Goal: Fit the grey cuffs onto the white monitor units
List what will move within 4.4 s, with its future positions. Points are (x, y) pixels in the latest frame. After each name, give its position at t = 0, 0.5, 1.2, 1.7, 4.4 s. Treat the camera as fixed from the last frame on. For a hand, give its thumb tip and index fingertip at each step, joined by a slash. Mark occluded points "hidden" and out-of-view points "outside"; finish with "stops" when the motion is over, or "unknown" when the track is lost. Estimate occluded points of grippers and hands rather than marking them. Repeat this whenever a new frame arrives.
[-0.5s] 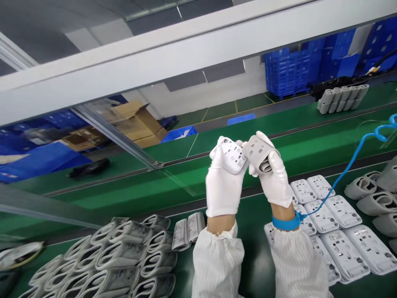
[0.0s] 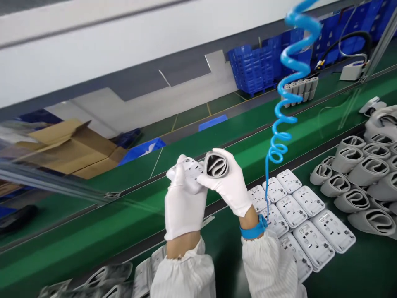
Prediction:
white monitor unit: hidden hidden (158, 182) (120, 203) (248, 224)
grey rolled cuff: (216, 166) (207, 171) (192, 179) (179, 191) (243, 266)

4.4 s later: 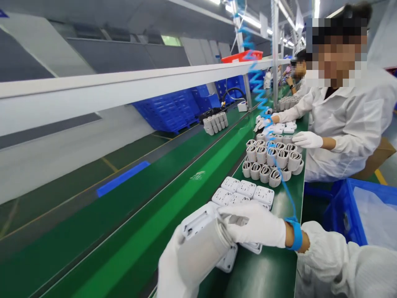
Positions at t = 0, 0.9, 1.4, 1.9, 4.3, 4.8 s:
white monitor unit: (198, 220) (244, 251) (234, 230) (153, 221) (206, 182) (206, 182)
grey rolled cuff: (205, 251) (251, 277) (248, 256) (167, 224) (213, 184) (213, 184)
white monitor unit: (216, 256) (216, 256) (216, 256) (216, 256) (227, 254) outside
right hand: (227, 229)/(216, 218) (246, 272)/(244, 258) (237, 225)/(232, 225) (257, 203)/(257, 188) unknown

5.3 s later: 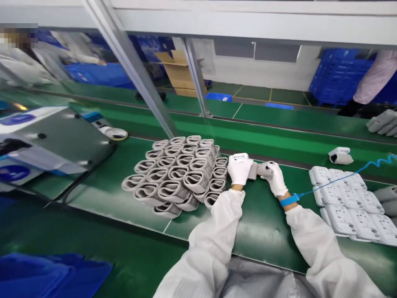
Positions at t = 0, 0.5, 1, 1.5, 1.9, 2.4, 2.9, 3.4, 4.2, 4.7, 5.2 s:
white monitor unit: (240, 159) (281, 194) (309, 234) (313, 252) (293, 233) (280, 193) (289, 183) (296, 184) (301, 201) (309, 200) (305, 205)
grey rolled cuff: (265, 170) (294, 188) (327, 229) (317, 224) (300, 214) (311, 201) (299, 196) (303, 196) (311, 210) (315, 215) (305, 220)
left hand: (248, 159)/(242, 160) (278, 183)/(267, 183) (297, 208)/(303, 207) (298, 220)/(313, 232) (291, 213)/(304, 223) (265, 183)/(271, 183) (278, 198)/(277, 180) (286, 204)/(281, 182) (288, 222)/(280, 193) unknown
right hand: (267, 165)/(265, 164) (304, 191)/(296, 177) (308, 240)/(320, 212) (312, 224)/(307, 204) (297, 224)/(289, 204) (298, 213)/(303, 194) (286, 215)/(299, 185) (289, 214)/(297, 186) (297, 223)/(293, 193) (300, 222)/(292, 202) (291, 227)/(289, 221)

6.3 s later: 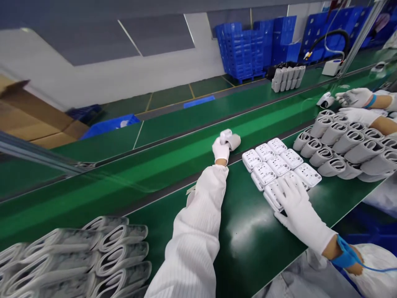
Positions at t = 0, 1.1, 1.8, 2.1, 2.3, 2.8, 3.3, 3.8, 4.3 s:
white monitor unit: (226, 135) (205, 156) stops
grey rolled cuff: (233, 142) (211, 162) stops
white monitor unit: (277, 195) (176, 267) (209, 246) (224, 238) (226, 236) (234, 231) (238, 229) (243, 229) (234, 227)
grey rolled cuff: (191, 195) (192, 206) (222, 215) (231, 218) (238, 216) (245, 218) (245, 221) (249, 223) (243, 232)
left hand: (224, 127)/(227, 129) (172, 275)/(170, 248) (170, 255)/(199, 226) (200, 233)/(218, 214) (207, 225)/(223, 210) (220, 224)/(233, 207) (228, 217)/(236, 209) (249, 240)/(227, 209) (237, 242)/(226, 216)
right hand: (278, 208)/(272, 186) (191, 226)/(185, 194) (214, 234)/(217, 201) (230, 242)/(226, 198) (238, 237)/(232, 201) (244, 235)/(235, 197) (248, 231)/(235, 200) (248, 237)/(240, 202) (243, 246)/(234, 212)

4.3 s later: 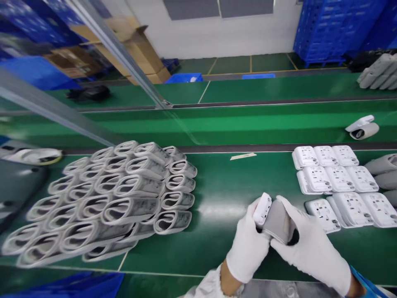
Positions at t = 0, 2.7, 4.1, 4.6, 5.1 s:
white monitor unit: (262, 209) (264, 126) (292, 129) stops
grey rolled cuff: (279, 222) (265, 136) (283, 134) stops
white monitor unit: (323, 214) (306, 214) (188, 202) (201, 208) (215, 216)
grey rolled cuff: (182, 169) (182, 169) (189, 171) (210, 165) (252, 180)
left hand: (269, 226)/(264, 197) (273, 130)/(269, 122) (195, 197)/(196, 189) unknown
right hand: (276, 234)/(275, 198) (310, 219)/(301, 195) (186, 174)/(191, 173) (205, 166)/(215, 168) (260, 162)/(244, 168)

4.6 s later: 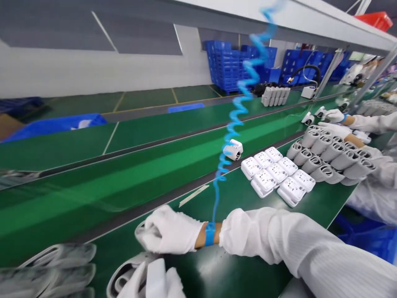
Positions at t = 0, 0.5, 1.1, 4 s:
white monitor unit: outside outside (240, 251) (233, 234)
grey rolled cuff: (148, 233) (212, 217) (257, 213) (244, 252)
right hand: (137, 241)/(157, 234) (212, 194)/(198, 209) (258, 200)/(243, 212) (247, 256)/(232, 241)

